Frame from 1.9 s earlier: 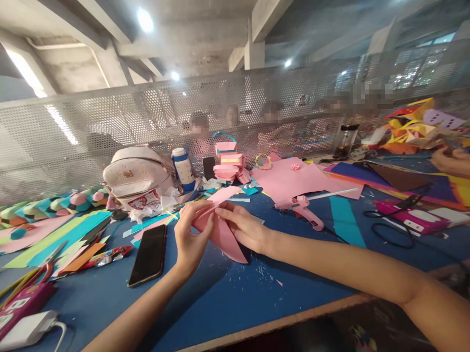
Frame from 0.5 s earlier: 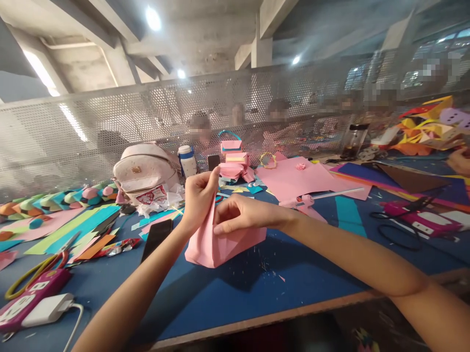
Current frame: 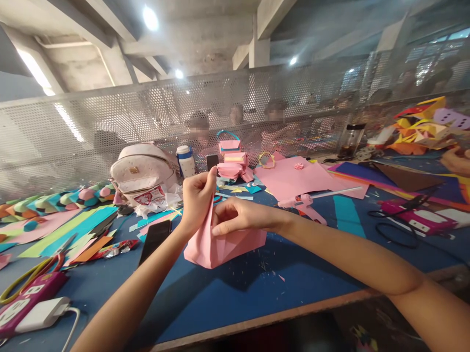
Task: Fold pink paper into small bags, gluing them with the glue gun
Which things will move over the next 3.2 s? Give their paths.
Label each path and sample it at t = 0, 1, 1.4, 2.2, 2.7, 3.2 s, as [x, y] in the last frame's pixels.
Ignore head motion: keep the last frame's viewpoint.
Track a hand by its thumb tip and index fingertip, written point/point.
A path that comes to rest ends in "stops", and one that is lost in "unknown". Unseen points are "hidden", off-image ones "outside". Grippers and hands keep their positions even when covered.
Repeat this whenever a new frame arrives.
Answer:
creased pink paper sheet: [220, 242] [229, 241] [232, 245] [236, 248] [238, 252] [238, 253]
left hand: [219, 169]/[209, 196] [198, 165]/[202, 196] [201, 169]/[204, 198] [209, 172]/[209, 200] [215, 173]/[207, 199] [218, 174]/[207, 198]
right hand: [213, 236]/[219, 235] [213, 227]/[206, 225] [210, 229]/[209, 228] [211, 228]/[210, 231] [210, 227]/[210, 230] [217, 232]/[214, 233]

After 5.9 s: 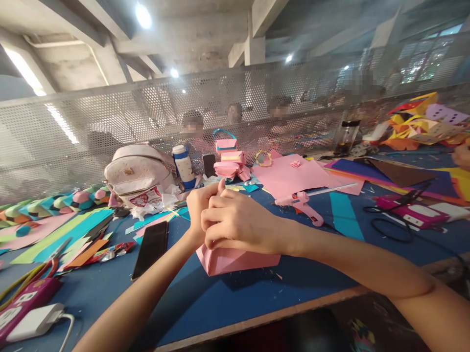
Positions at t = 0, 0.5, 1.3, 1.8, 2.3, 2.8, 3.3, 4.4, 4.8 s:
creased pink paper sheet: [231, 259] [231, 261] [229, 263] [228, 264] [228, 263] [227, 268] [206, 262] [196, 255] [196, 255]
right hand: [207, 242]/[211, 246] [207, 245]/[208, 249] [206, 248]/[210, 253] [207, 250]/[210, 254] [208, 251]/[210, 253] [210, 263]/[215, 262] [209, 267]/[217, 266] [206, 269]/[202, 268] [205, 266]/[203, 267]

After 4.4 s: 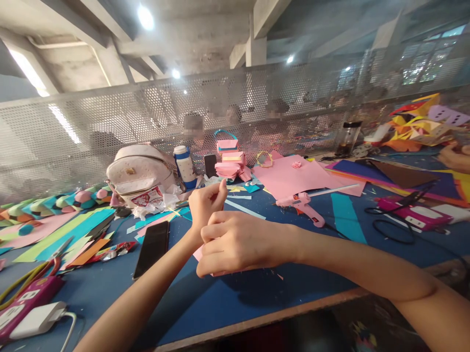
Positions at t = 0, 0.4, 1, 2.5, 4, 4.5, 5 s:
creased pink paper sheet: [198, 254] [198, 254] [217, 271] [224, 263] [228, 253] [228, 251] [211, 267]
right hand: [208, 268]/[204, 267] [207, 266]/[205, 266] [208, 267]/[207, 263] [210, 253]/[204, 254] [214, 229]/[208, 235] [214, 225]/[210, 232] [209, 261]/[207, 261]

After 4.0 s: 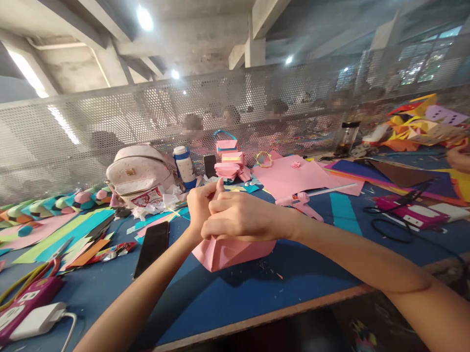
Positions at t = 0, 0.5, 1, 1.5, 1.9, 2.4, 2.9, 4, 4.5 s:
creased pink paper sheet: [228, 252] [228, 250] [211, 265] [198, 253] [219, 263] [228, 254] [227, 256] [231, 218] [233, 215]
left hand: [227, 181]/[213, 203] [226, 182]/[215, 203] [225, 181]/[211, 202] [224, 181]/[211, 204] [224, 181]/[211, 203] [229, 182]/[211, 203] [231, 184]/[214, 206] [219, 198]/[220, 182] [227, 199]/[223, 179]
right hand: [214, 228]/[208, 234] [214, 224]/[210, 231] [209, 260]/[207, 260] [210, 257]/[206, 269] [210, 252]/[206, 258] [213, 239]/[208, 248] [212, 232]/[206, 241] [236, 187]/[235, 188] [239, 181]/[239, 184]

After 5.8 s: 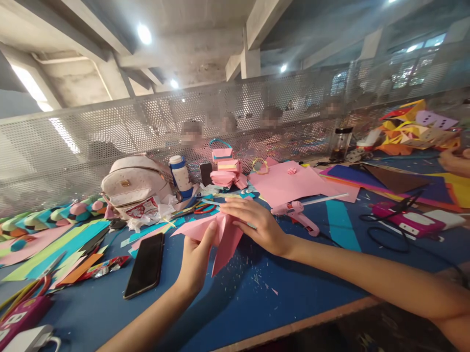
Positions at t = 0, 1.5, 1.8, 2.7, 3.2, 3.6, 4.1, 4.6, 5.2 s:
creased pink paper sheet: [219, 235] [220, 238] [215, 242] [210, 231] [218, 240] [223, 244] [225, 235] [222, 201] [230, 192]
left hand: [216, 223]/[221, 219] [231, 238]/[228, 221] [222, 230]/[224, 223] [227, 242]/[230, 223] [232, 249]/[238, 231] [197, 238]/[215, 238] [208, 253]/[210, 243] [192, 202]/[180, 182] [222, 239]/[204, 213]
right hand: [235, 221]/[221, 209] [239, 236]/[221, 221] [236, 239]/[220, 217] [234, 233]/[225, 204] [238, 236]/[231, 210] [252, 236]/[249, 232] [250, 236]/[247, 233] [239, 228]/[236, 229] [225, 229]/[218, 222]

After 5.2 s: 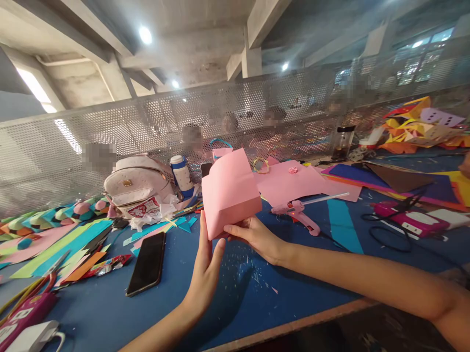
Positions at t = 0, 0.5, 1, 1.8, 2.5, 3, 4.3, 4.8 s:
creased pink paper sheet: [230, 192] [219, 195] [210, 223] [232, 278] [227, 268] [236, 268] [246, 293] [246, 290]
left hand: [221, 238]/[204, 212] [214, 230]/[212, 210] [190, 246]/[189, 234] [211, 312]/[221, 291] [199, 285]/[193, 268] [214, 268]/[212, 256] [216, 269]/[222, 273] [216, 267]/[231, 264]
right hand: [225, 228]/[218, 221] [218, 228]/[217, 228] [241, 230]/[236, 229] [260, 266]/[251, 263] [261, 254]/[253, 257] [273, 252]/[256, 260] [254, 257]/[242, 260] [262, 259]/[245, 261]

